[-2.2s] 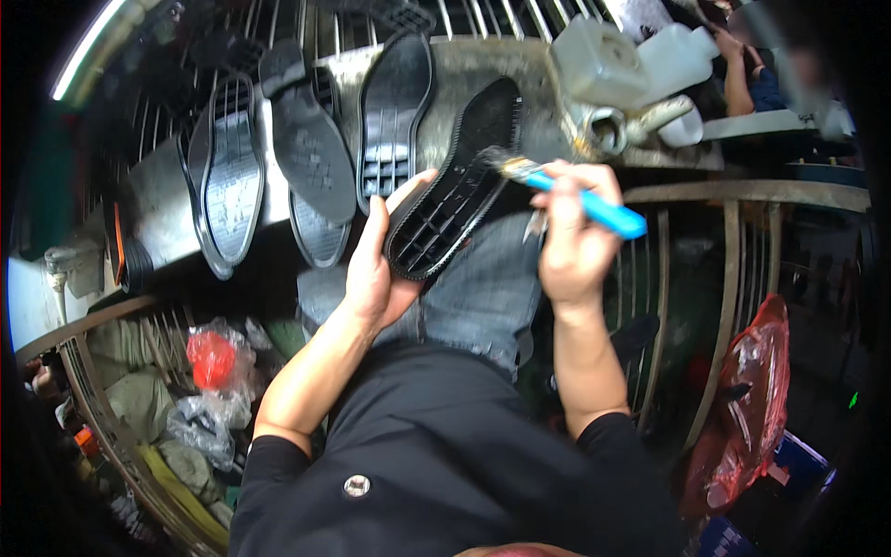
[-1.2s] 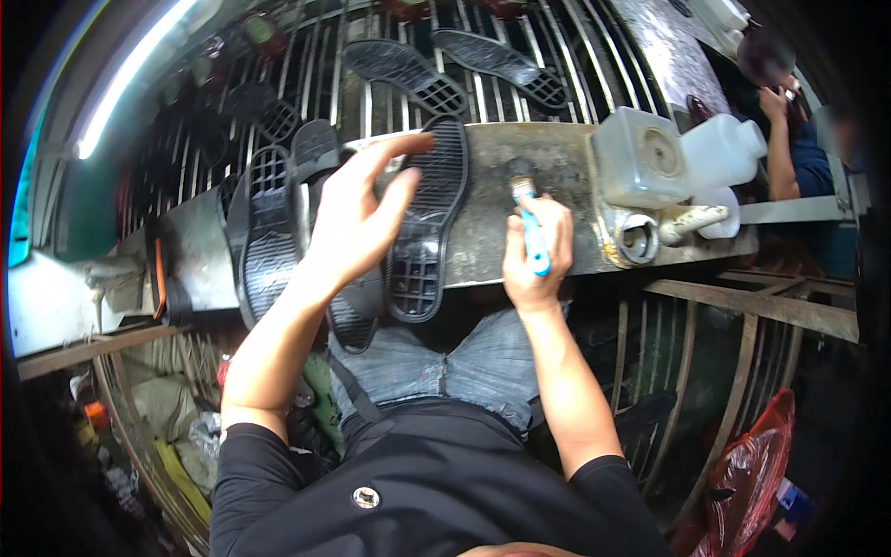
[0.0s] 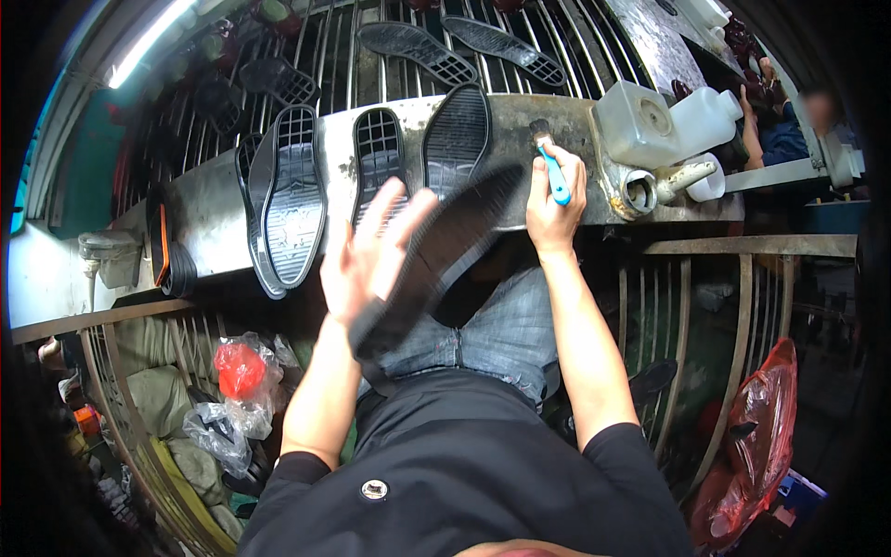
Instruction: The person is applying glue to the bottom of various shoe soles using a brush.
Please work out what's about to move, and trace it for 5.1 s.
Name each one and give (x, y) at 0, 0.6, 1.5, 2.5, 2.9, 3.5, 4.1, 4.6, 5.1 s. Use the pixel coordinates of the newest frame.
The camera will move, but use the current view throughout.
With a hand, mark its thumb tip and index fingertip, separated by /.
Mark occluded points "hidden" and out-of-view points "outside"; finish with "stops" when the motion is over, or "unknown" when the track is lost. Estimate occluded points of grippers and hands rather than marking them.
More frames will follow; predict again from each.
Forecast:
blue-handled glue brush: (551, 167) (547, 166) (546, 169) (541, 168) (546, 168) (547, 172) (477, 187) (626, 234) (663, 233)
black rubber shoe sole: (439, 258) (439, 196) (460, 164) (446, 164) stops
black rubber shoe sole: (379, 160) (379, 160) (379, 160) (379, 160) (328, 226) (263, 206) (313, 209) (448, 254) (498, 254)
left hand: (351, 221)/(409, 193) (433, 202)/(407, 156) (464, 264)/(442, 205) (358, 291)/(400, 288) (275, 295)/(277, 271) (188, 185)/(190, 186) (294, 250)/(320, 226) (375, 287)/(429, 279) (425, 261)/(473, 267)
right hand: (535, 161)/(545, 151) (534, 159)/(545, 148) (529, 161)/(542, 151) (528, 162)/(536, 152) (531, 162)/(544, 151) (528, 164)/(541, 151) (465, 182)/(468, 163) (611, 217)/(609, 206) (658, 226)/(655, 220)

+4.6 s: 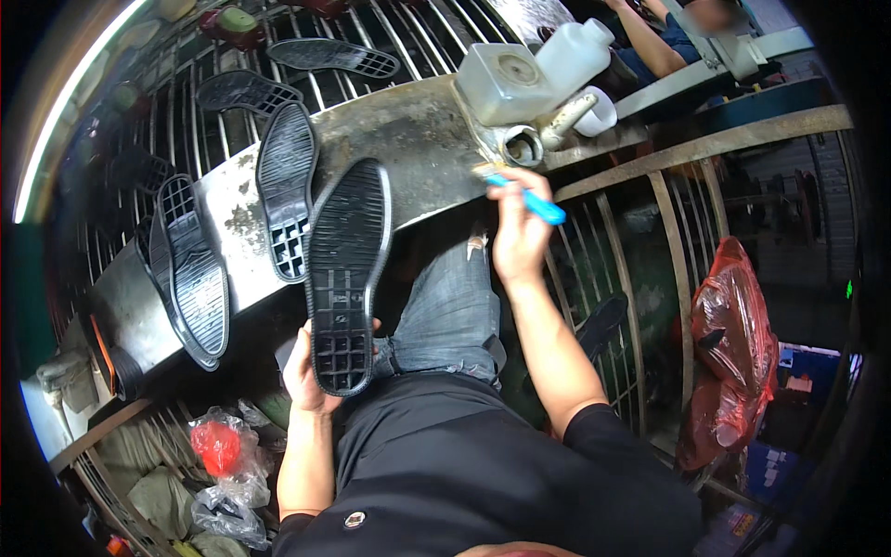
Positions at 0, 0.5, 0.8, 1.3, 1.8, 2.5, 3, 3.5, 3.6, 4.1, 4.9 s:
blue-handled glue brush: (521, 195) (562, 181) (437, 224) (497, 196) (559, 184) (419, 309) (492, 188) (530, 193) (528, 190) (398, 353) (411, 160)
black rubber shoe sole: (345, 274) (399, 256) (394, 260) (407, 260) (400, 247) (401, 241) (407, 250) (403, 252) (400, 252) (390, 246) (359, 53)
left hand: (294, 328)/(341, 302) (335, 285)/(383, 275) (333, 290)/(375, 272) (350, 300)/(383, 271) (329, 282)/(367, 260) (325, 284)/(359, 257) (322, 284)/(360, 255) (319, 284)/(361, 256) (316, 285)/(358, 256) (318, 282)/(358, 255) (355, 57)/(344, 47)
right hand: (501, 184)/(496, 173) (554, 176)/(550, 171) (433, 222)/(430, 218) (483, 195)/(486, 191) (547, 175)/(546, 171) (400, 316)/(404, 307) (478, 185)/(484, 189) (524, 177)/(518, 180) (519, 179)/(513, 180) (381, 355)/(374, 337) (386, 165)/(398, 142)

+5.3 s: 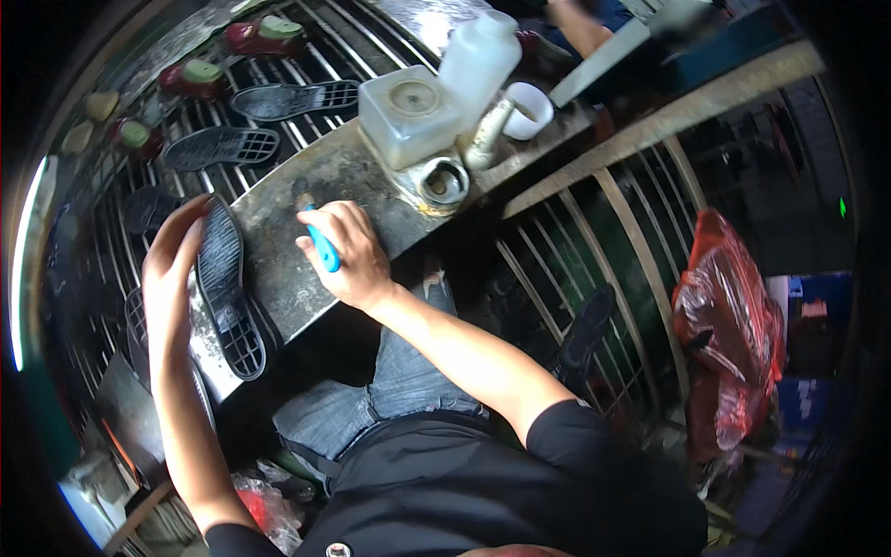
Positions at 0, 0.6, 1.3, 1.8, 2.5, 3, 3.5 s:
blue-handled glue brush: (319, 238) (320, 237) (321, 240) (318, 237) (324, 238) (345, 237) (478, 208)
black rubber shoe sole: (138, 317) (138, 317) (138, 317) (138, 317) (173, 371) (227, 389) (336, 344)
left hand: (201, 226)/(204, 201) (184, 358)/(154, 338) (185, 360)/(157, 342) (186, 358)/(159, 341) (154, 378)/(145, 362) (203, 438)/(224, 374) (302, 374)/(339, 348)
right hand: (303, 242)/(308, 217) (303, 244)/(307, 221) (303, 244)/(307, 222) (302, 244)/(307, 221) (305, 241)/(308, 219) (328, 244)/(331, 221) (469, 211)/(472, 196)

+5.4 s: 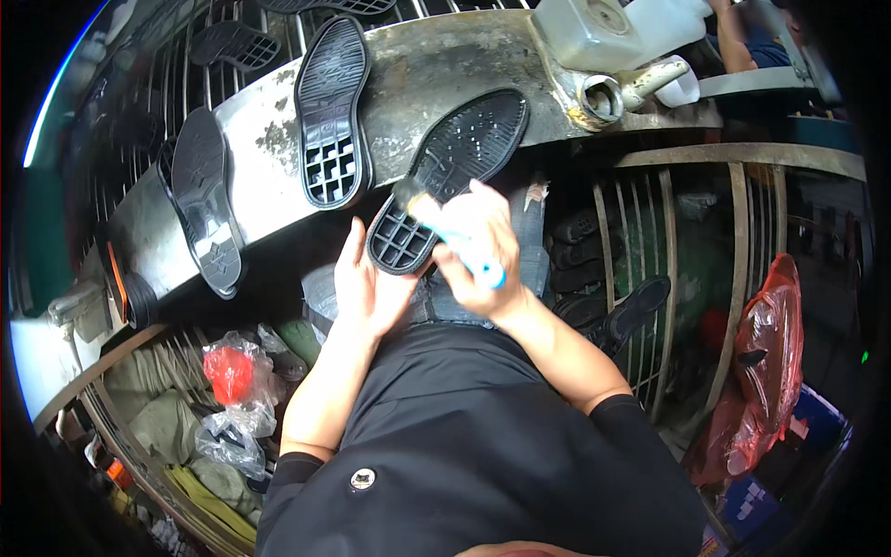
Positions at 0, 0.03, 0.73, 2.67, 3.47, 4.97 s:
blue-handled glue brush: (448, 234) (442, 249) (557, 124) (563, 119) (473, 89) (476, 85)
black rubber shoe sole: (448, 174) (447, 174) (449, 184) (439, 187) outside outside
black rubber shoe sole: (206, 199) (206, 199) (206, 199) (206, 199) (206, 199) (194, 169)
left hand: (352, 222)/(395, 199) (352, 223)/(397, 200) (357, 219)/(404, 196) (346, 215)/(393, 186) outside (219, 205)/(189, 178)
right hand: (429, 245)/(437, 215) (420, 265)/(428, 234) (543, 113)/(548, 118) (547, 108)/(554, 114) (451, 93)/(467, 64) (459, 87)/(469, 66)

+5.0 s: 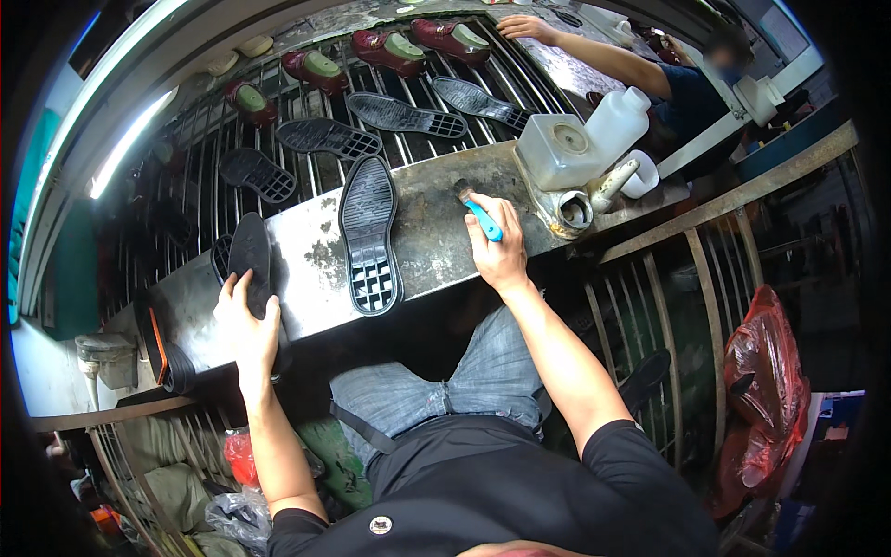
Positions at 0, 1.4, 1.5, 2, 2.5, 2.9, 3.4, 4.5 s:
blue-handled glue brush: (479, 213) (486, 210) (480, 211) (480, 212) (483, 211) (477, 217) (482, 215) (603, 240)
black rubber shoe sole: (251, 265) (299, 272) stops
black rubber shoe sole: (223, 258) (267, 305) (260, 312) (231, 296) (258, 306) (259, 299) (239, 306) (455, 304)
left hand: (267, 300)/(242, 271) (245, 302)/(240, 290) (231, 307)/(230, 293) (206, 348)/(215, 314) (244, 343)/(233, 323) (256, 344)/(223, 319) (225, 346)/(208, 323) (400, 325)/(442, 321)
right hand: (467, 216)/(473, 197) (475, 211)/(481, 194) (471, 213)/(475, 195) (468, 215)/(475, 197) (471, 213)/(478, 198) (462, 217)/(470, 199) (468, 216)/(474, 199) (599, 234)/(598, 232)

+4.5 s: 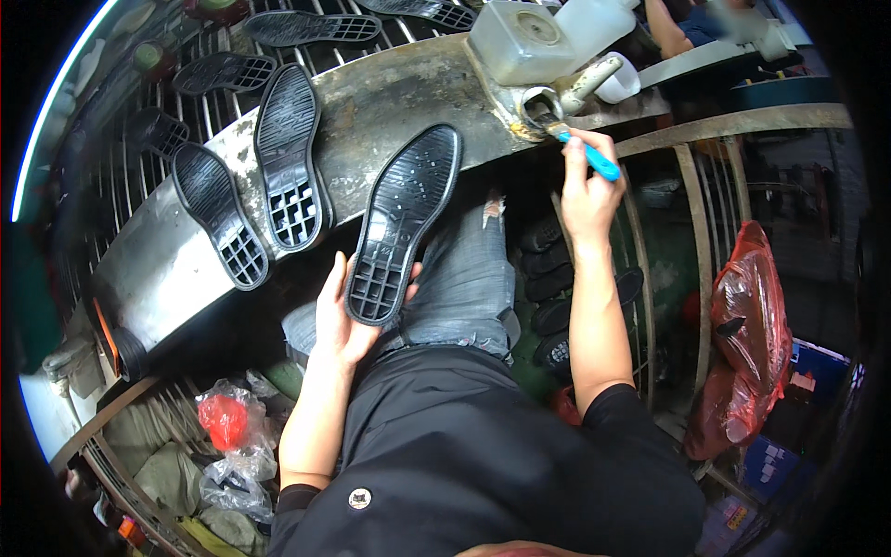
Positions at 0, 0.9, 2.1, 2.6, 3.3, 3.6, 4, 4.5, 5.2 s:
blue-handled glue brush: (579, 146) (500, 159) (421, 272) (513, 140) (470, 152) (398, 285) (437, 231) (515, 124) (495, 146)
left hand: (338, 254)/(387, 243) (342, 273)/(377, 236) (317, 252)/(353, 223) (316, 257)/(358, 224) (311, 259)/(352, 225) (312, 261)/(352, 228) (314, 255)/(356, 223) (314, 260)/(359, 226) (309, 259)/(362, 233)
right hand: (574, 139)/(572, 136) (486, 158)/(491, 150) (403, 282)/(406, 281) (498, 130)/(504, 136) (456, 153)/(457, 147) (381, 304)/(379, 278) (416, 234)/(424, 238) (499, 117)/(507, 114) (476, 140)/(482, 144)

